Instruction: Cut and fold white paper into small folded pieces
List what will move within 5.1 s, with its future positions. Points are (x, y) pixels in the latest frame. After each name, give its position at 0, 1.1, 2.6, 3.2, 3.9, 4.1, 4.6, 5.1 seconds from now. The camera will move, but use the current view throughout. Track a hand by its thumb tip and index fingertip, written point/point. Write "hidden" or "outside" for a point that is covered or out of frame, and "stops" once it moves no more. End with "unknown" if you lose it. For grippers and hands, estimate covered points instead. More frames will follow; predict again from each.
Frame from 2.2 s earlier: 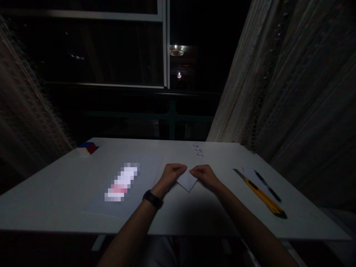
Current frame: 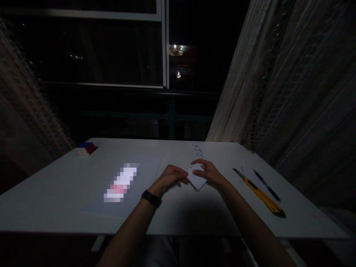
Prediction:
folded white paper: (196, 178) (186, 165) (189, 164) (187, 164) (192, 177) (192, 176) (188, 177) (188, 185)
left hand: (189, 174)/(189, 178) (180, 162)/(179, 161) (187, 171)/(184, 157) (183, 164)/(182, 163) (188, 173)/(188, 169) (187, 170)/(187, 167) (186, 167)/(185, 171) (188, 171)/(186, 177)
right hand: (193, 172)/(193, 167) (194, 172)/(192, 158) (194, 167)/(192, 160) (194, 170)/(192, 158) (194, 172)/(192, 169) (195, 171)/(192, 168) (197, 168)/(191, 165) (188, 174)/(190, 177)

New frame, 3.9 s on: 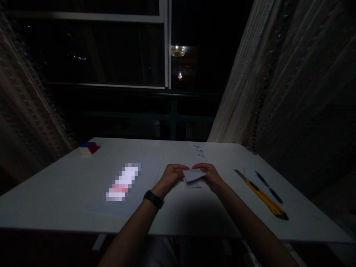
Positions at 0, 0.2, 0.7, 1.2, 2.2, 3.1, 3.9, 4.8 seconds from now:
folded white paper: (193, 177) (193, 177) (189, 177) (189, 185) (189, 175) (194, 181) (197, 179) (201, 174)
left hand: (189, 173)/(189, 170) (188, 171)/(188, 167) (187, 168)/(186, 171) (189, 171)/(187, 177) (188, 167)/(186, 175) (192, 174)/(190, 182) (192, 173)/(189, 179) (191, 171)/(188, 173)
right hand: (195, 172)/(193, 169) (196, 171)/(193, 169) (198, 169)/(192, 165) (189, 175)/(191, 177) (192, 167)/(194, 172) (193, 166)/(196, 172) (195, 164)/(198, 171) (202, 160)/(203, 165)

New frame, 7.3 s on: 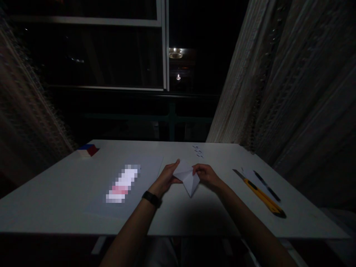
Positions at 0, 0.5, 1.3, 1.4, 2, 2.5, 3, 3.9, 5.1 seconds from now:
folded white paper: (188, 179) (191, 168) (186, 166) (186, 166) (187, 170) (186, 164) (190, 167) (185, 164) (191, 185)
left hand: (180, 160)/(186, 165) (188, 173)/(187, 165) (184, 166)/(185, 169) (185, 167)/(185, 169) (186, 168)/(186, 170) (185, 167)/(186, 170) (190, 171)/(190, 173) (189, 171)/(186, 167) (191, 175)/(188, 176)
right hand: (196, 178)/(195, 175) (197, 170)/(196, 170) (190, 181)/(187, 177) (190, 182)/(187, 178) (190, 186)/(186, 180) (191, 174)/(190, 177) (190, 171)/(191, 175) (193, 165)/(192, 165) (191, 172)/(186, 170)

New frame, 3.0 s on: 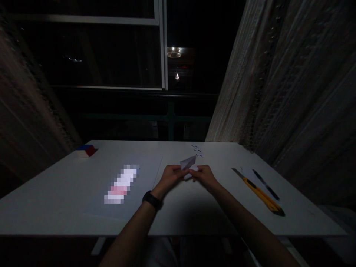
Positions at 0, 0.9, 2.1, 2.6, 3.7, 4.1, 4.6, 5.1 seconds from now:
folded white paper: (189, 166) (184, 164) (190, 185) (191, 181) (192, 182) (192, 180) stops
right hand: (188, 171)/(190, 174) (192, 165)/(191, 164) (189, 171)/(185, 169) (191, 171)/(188, 167) stops

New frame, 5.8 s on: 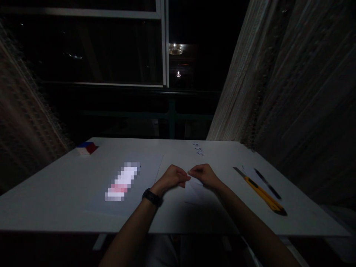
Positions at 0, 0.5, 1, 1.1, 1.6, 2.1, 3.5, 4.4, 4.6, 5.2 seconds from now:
folded white paper: (194, 190) (194, 190) (193, 185) (193, 184) (194, 184) (194, 183) (192, 177) (192, 181) stops
left hand: (193, 178)/(188, 180) (193, 179)/(188, 179) (189, 176)/(184, 175) (189, 175)/(185, 175) (189, 173)/(186, 175) (188, 170)/(187, 175) (191, 169)/(185, 173) (191, 171)/(184, 174) (191, 173)/(184, 175) (190, 174)/(181, 176)
right hand: (188, 173)/(189, 175) (188, 172)/(189, 175) (190, 174)/(189, 173) (190, 174)/(189, 173) (191, 173)/(189, 173) (191, 174)/(190, 172) (193, 168)/(191, 168) (192, 171)/(191, 169) (192, 172)/(190, 170) (191, 173)/(194, 174)

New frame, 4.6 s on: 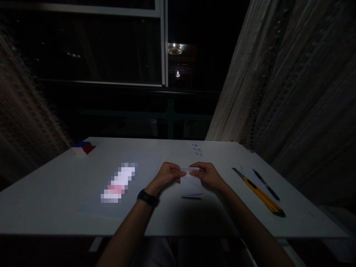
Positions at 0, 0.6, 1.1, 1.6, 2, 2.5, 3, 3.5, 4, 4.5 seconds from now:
folded white paper: (191, 182) (191, 183) (190, 185) (192, 186) (192, 185) (191, 184) (192, 188) (192, 191) (191, 187) (191, 185)
right hand: (190, 173)/(189, 170) (190, 174)/(193, 175) (189, 175)/(193, 176) (187, 173)/(191, 176) (188, 172)/(191, 174) (190, 170)/(193, 173) (185, 174)/(186, 175) (184, 175)/(185, 175) (187, 171)/(190, 175) (191, 171)/(192, 173)

